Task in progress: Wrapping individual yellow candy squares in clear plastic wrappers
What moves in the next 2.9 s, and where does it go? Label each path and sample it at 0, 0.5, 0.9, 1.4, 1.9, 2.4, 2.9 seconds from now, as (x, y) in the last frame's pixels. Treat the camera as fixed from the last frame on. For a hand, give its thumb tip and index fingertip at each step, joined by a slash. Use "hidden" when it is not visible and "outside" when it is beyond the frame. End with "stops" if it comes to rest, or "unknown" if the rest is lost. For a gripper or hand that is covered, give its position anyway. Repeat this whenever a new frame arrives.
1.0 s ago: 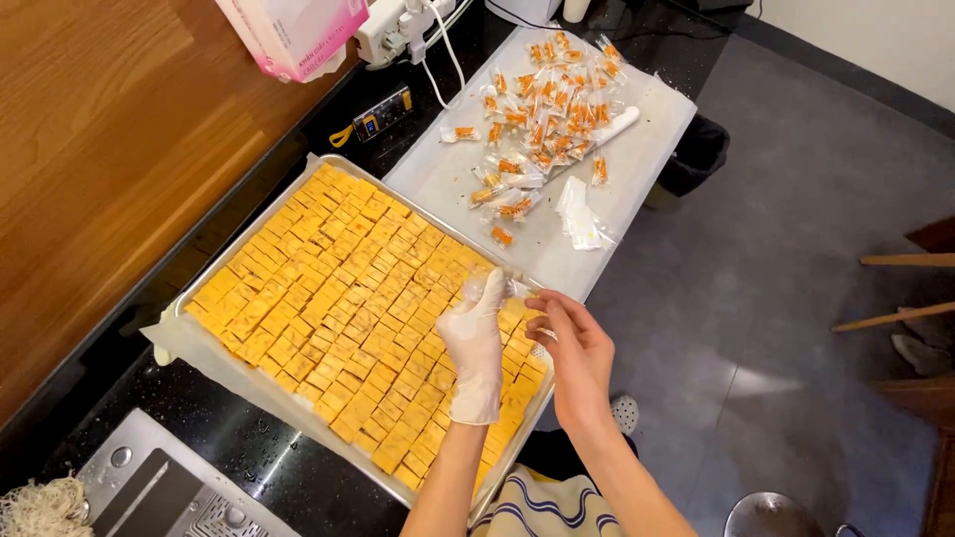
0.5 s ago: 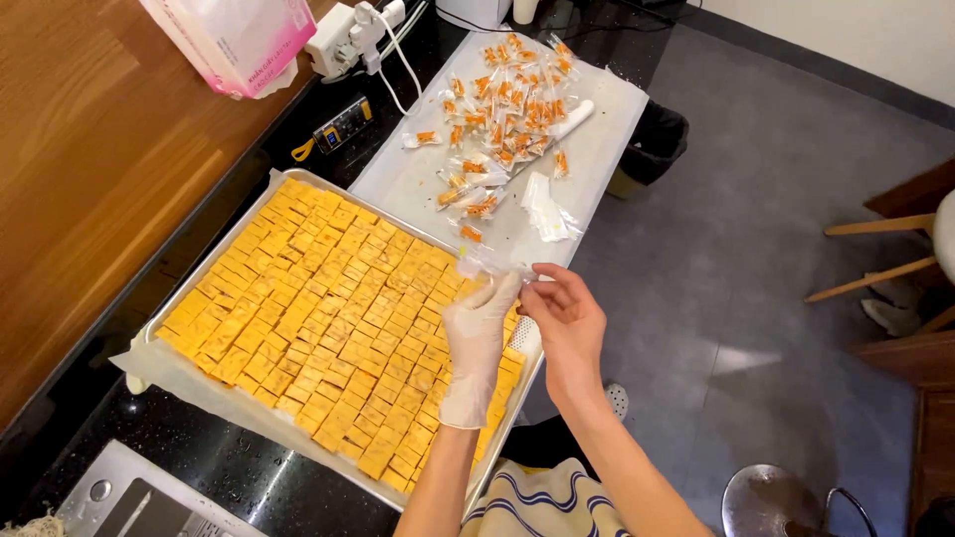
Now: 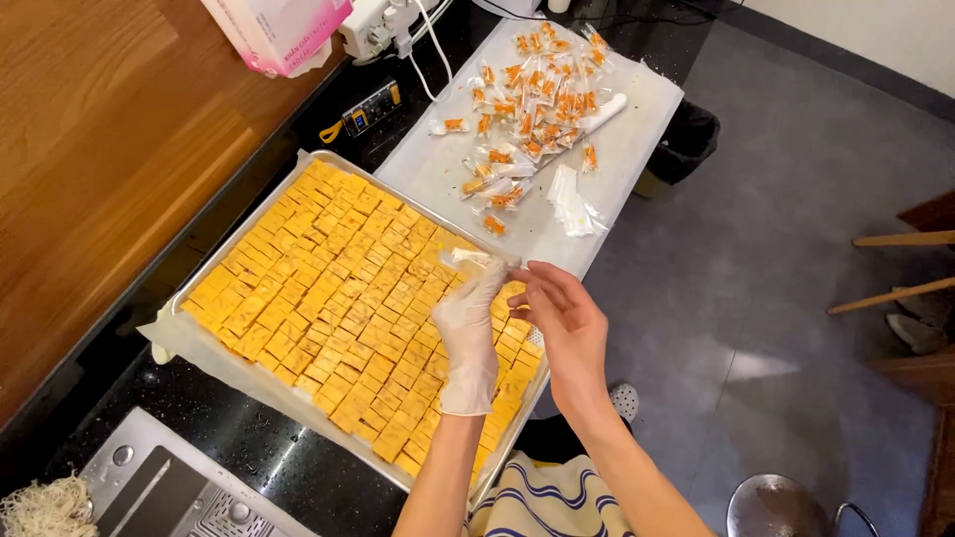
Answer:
clear plastic wrapper: (480, 263) (483, 257) (508, 271) (460, 290) (421, 306) (432, 302) (445, 302)
left hand: (515, 260)/(503, 265) (531, 262)/(525, 270) (516, 303)/(511, 269) (494, 307)/(485, 289) (416, 302)/(407, 296) (427, 297)/(426, 294) (433, 299)/(433, 297)
right hand: (530, 293)/(530, 262) (529, 287)/(525, 254) (534, 266)/(515, 242) (488, 320)/(457, 263) (478, 314)/(475, 279) (470, 320)/(482, 272) (495, 303)/(483, 277)

